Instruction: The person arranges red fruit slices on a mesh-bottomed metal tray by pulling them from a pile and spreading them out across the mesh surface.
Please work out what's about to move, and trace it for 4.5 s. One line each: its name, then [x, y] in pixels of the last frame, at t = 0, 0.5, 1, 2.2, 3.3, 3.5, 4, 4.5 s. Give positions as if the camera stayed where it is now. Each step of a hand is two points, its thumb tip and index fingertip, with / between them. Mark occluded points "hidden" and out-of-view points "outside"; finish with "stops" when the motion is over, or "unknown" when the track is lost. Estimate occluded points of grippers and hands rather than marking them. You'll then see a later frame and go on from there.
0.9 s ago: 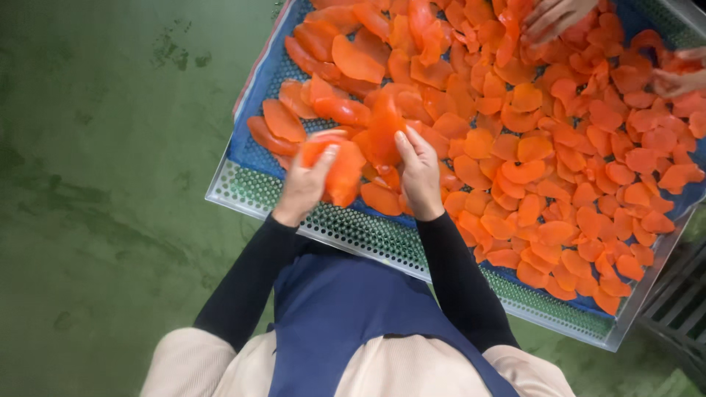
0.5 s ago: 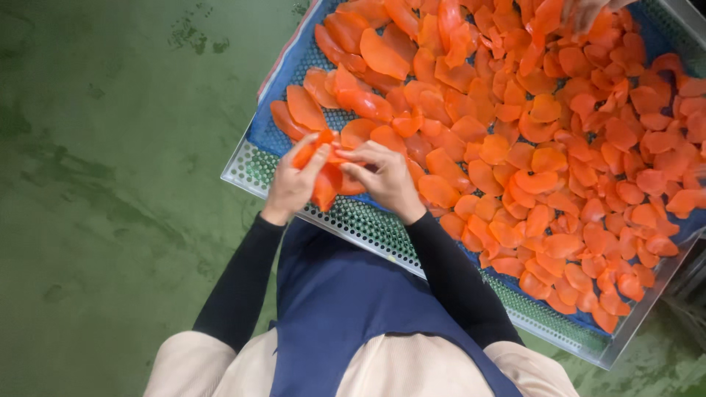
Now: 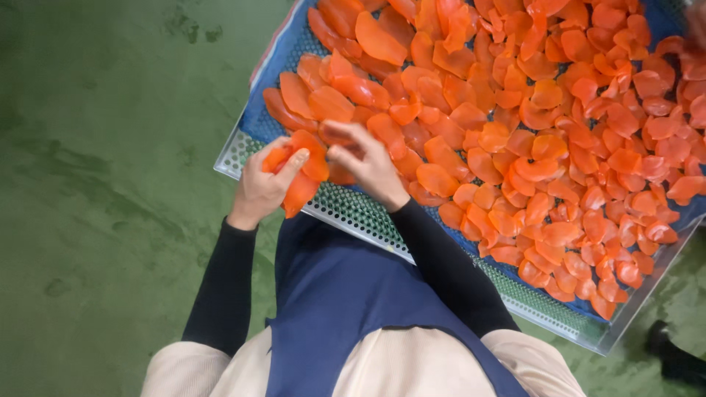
bunch of red fruit slices: [301, 168] [302, 155] [326, 149] [286, 190] [476, 194] [501, 192] [565, 134] [549, 171]
orange-red fruit slice: hidden hidden hidden hidden hidden [501, 220] [619, 169] [599, 153]
left hand: [306, 149]/[297, 143] [275, 122]/[294, 144] [317, 133]/[322, 119] [302, 166]/[302, 154] [483, 199]/[492, 173] [510, 192]/[522, 181] [561, 130]/[560, 128] [552, 165]/[544, 153]
right hand: [325, 152]/[327, 127] [317, 109]/[327, 77] [353, 147]/[353, 125] [363, 151]/[367, 142] [482, 199]/[485, 192] [501, 214]/[509, 207] [632, 183]/[640, 176] [595, 161]/[601, 160]

